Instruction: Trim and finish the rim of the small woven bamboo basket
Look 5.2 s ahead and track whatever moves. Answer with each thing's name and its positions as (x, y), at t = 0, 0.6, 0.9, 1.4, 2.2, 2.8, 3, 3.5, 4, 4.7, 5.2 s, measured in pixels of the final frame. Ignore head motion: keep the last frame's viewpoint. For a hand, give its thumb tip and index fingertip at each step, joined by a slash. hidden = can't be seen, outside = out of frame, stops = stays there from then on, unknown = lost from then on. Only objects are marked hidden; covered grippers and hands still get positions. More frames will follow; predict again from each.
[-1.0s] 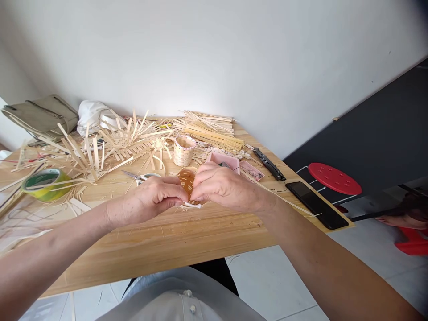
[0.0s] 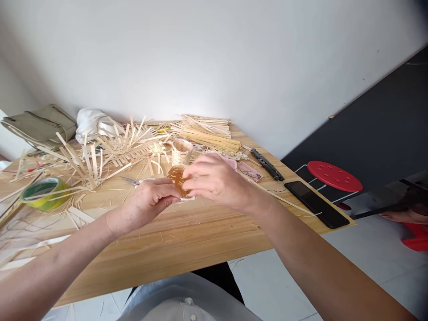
small woven bamboo basket: (179, 181) (183, 174) (176, 165) (167, 162) (176, 167) (177, 167) (175, 166) (175, 168) (168, 169) (164, 187) (168, 186)
long flat pale binding strip: (47, 242) (60, 237) (76, 232) (72, 231) (83, 230) (86, 229) (87, 230) (86, 230) (87, 233) (80, 236) (79, 235)
needle with thin thread: hidden hidden (185, 187) (198, 198) hidden hidden hidden (188, 189) (183, 190) (178, 213) (182, 213)
left hand: (179, 196)/(185, 201) (179, 188)/(182, 197) (175, 179)/(180, 183) (169, 178)/(173, 181) (177, 179)/(174, 180) (180, 181)/(178, 182) (177, 181)/(179, 183) (181, 186)/(185, 187) (173, 188)/(179, 187) (164, 214)/(173, 209) (172, 215)/(180, 210)
right hand: (185, 188)/(190, 197) (172, 213)/(178, 224) (187, 197)/(175, 205) (211, 218)/(202, 221) (194, 181)/(183, 188) (195, 182)/(186, 190) (196, 183)/(186, 190) (195, 186)/(188, 196) (191, 191)/(186, 202) (181, 202)/(180, 214) (186, 195)/(185, 204)

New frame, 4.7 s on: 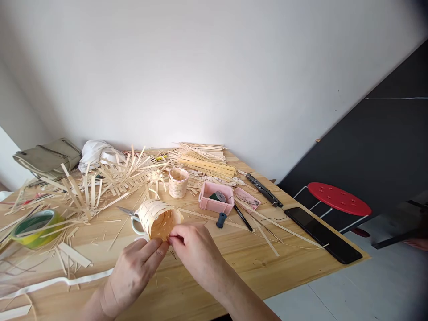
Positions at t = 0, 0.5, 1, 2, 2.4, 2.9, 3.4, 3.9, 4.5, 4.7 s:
small woven bamboo basket: (159, 220) (163, 220) (167, 224) (175, 231) (178, 232) (179, 237) (183, 237) (190, 238) (189, 247) (189, 247)
long flat pale binding strip: (67, 281) (66, 280) (68, 280) (68, 278) (68, 280) (64, 279) (69, 279) (75, 280) (122, 267) hidden
needle with thin thread: (173, 250) (176, 251) (184, 246) (203, 233) (204, 228) hidden hidden hidden hidden hidden
left hand: (158, 252)/(168, 245) (165, 254)/(174, 247) (169, 259)/(176, 253) (169, 250)/(175, 258) (173, 248)/(178, 258) (179, 242)/(175, 244) (180, 244)/(182, 236) (175, 248)/(174, 250) (180, 240)/(175, 238) (181, 237)/(181, 244)
right hand: (176, 236)/(175, 251) (181, 229)/(180, 240) (181, 240)/(180, 251) (216, 209)/(214, 218) (217, 200)/(218, 211) (190, 218)/(193, 221) (193, 235)/(198, 254) (206, 237)/(210, 257) (201, 247)/(204, 260) (201, 247)/(205, 259)

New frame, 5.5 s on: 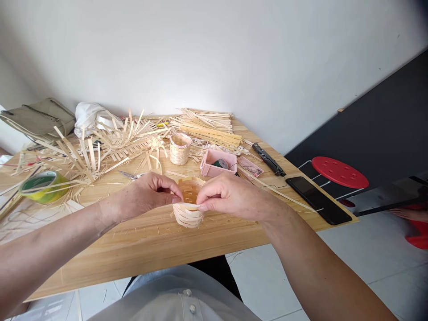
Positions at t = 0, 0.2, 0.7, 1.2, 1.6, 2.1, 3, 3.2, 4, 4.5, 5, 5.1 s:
small woven bamboo basket: (189, 204) (189, 204) (190, 204) (190, 210) (183, 205) (181, 200) (184, 206) (184, 207) (175, 206) (179, 203) (175, 202) (178, 192)
long flat pale binding strip: hidden hidden hidden hidden hidden hidden (144, 217) (148, 217) (135, 218) (138, 217) (112, 227) (104, 230)
left hand: (182, 199)/(183, 205) (182, 200)/(184, 206) (176, 198)/(179, 208) (179, 204)/(184, 208) (184, 194)/(174, 205) (184, 197)/(185, 205) (187, 199)/(190, 201) (188, 199)/(190, 203) (183, 195)/(185, 199) (183, 192)/(179, 199) (180, 198)/(184, 201) (179, 199)/(184, 202)
right hand: (200, 205)/(202, 215) (201, 205)/(202, 215) (203, 203)/(203, 215) (199, 205)/(198, 212) (191, 203)/(191, 210) (189, 200)/(188, 207) (194, 196)/(191, 196) (196, 194)/(198, 205) (187, 195)/(185, 197) (189, 188)/(184, 191) (190, 197)/(187, 201) (198, 194)/(188, 192)

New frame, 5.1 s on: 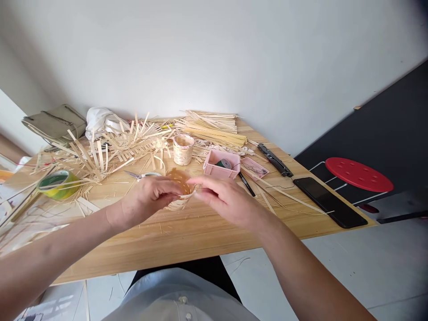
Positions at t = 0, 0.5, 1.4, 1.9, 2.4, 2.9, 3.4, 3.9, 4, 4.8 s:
small woven bamboo basket: (179, 189) (176, 182) (173, 186) (175, 186) (177, 186) (178, 185) (174, 188) (165, 183) (165, 184) (159, 176)
long flat pale binding strip: (110, 221) (56, 235) (72, 220) (70, 221) (57, 226) (43, 232) (44, 232) (45, 232) (49, 230) (60, 224)
left hand: (180, 196)/(185, 199) (160, 211)/(182, 203) (162, 211)/(173, 209) (161, 212)/(174, 210) (172, 203)/(182, 206) (174, 198)/(185, 202) (172, 195)/(180, 200) (164, 183)/(169, 188) (165, 184)/(168, 190) (152, 181)/(153, 179)
right hand: (198, 191)/(189, 189) (198, 189)/(200, 204) (188, 194)/(191, 209) (191, 195)/(194, 210) (184, 192)/(186, 204) (179, 192)/(185, 202) (176, 191)/(183, 198) (165, 181)/(172, 191) (163, 181)/(172, 193) (146, 217)/(130, 219)

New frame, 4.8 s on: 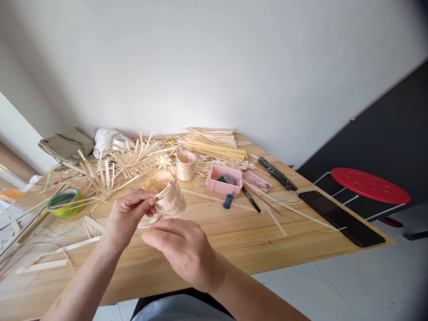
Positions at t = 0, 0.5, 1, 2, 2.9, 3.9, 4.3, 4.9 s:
small woven bamboo basket: (165, 194) (157, 188) (156, 191) (158, 192) (157, 191) (154, 191) (157, 193) (159, 197)
long flat pale binding strip: (74, 245) (70, 244) (68, 245) (75, 243) (77, 242) (79, 241) (82, 242) (83, 243)
needle with thin thread: hidden (154, 234) (155, 226) hidden hidden (169, 214) (171, 217) hidden
left hand: (159, 200)/(159, 198) (151, 206)/(157, 206) (141, 204)/(144, 202) (157, 208)/(159, 208) (159, 209)/(161, 209) (157, 213)/(164, 208) (159, 218)/(168, 210) (165, 227)/(173, 221)
right hand: (155, 238)/(139, 240) (130, 294)/(139, 298) (151, 257)/(144, 263) (175, 208)/(166, 215) (177, 209)/(168, 218) (178, 213)/(172, 220) (179, 207)/(174, 211) (177, 207)/(177, 218)

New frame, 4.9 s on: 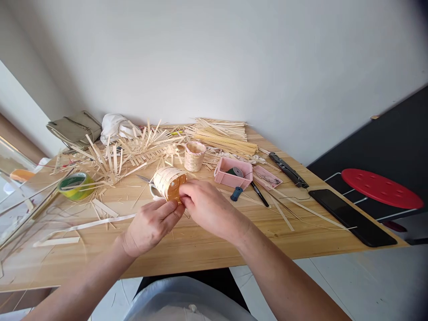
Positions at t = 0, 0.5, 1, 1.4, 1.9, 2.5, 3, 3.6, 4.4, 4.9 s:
small woven bamboo basket: (171, 184) (169, 185) (179, 197) (183, 200) (181, 206) (183, 212) (183, 214) (185, 225) (186, 225) (185, 219)
long flat pale binding strip: (97, 222) (96, 219) (86, 225) (87, 225) (95, 224) (94, 228) (98, 230) (112, 221) (113, 223) (89, 243)
left hand: (177, 213)/(184, 207) (173, 215)/(181, 213) (176, 203)/(178, 204) (180, 203)/(180, 203) (180, 210)/(178, 205) (160, 218)/(162, 210) (164, 225)/(164, 225) (182, 220)/(167, 220) (183, 224)/(181, 226) (180, 220)/(181, 227)
right hand: (187, 194)/(188, 205) (185, 187)/(183, 198) (213, 149)/(214, 154) (214, 147)/(214, 152) (191, 207)/(190, 217) (194, 214)/(194, 228) (195, 218)/(194, 230) (195, 222)/(196, 232) (196, 224)/(196, 233) (195, 221)/(194, 231)

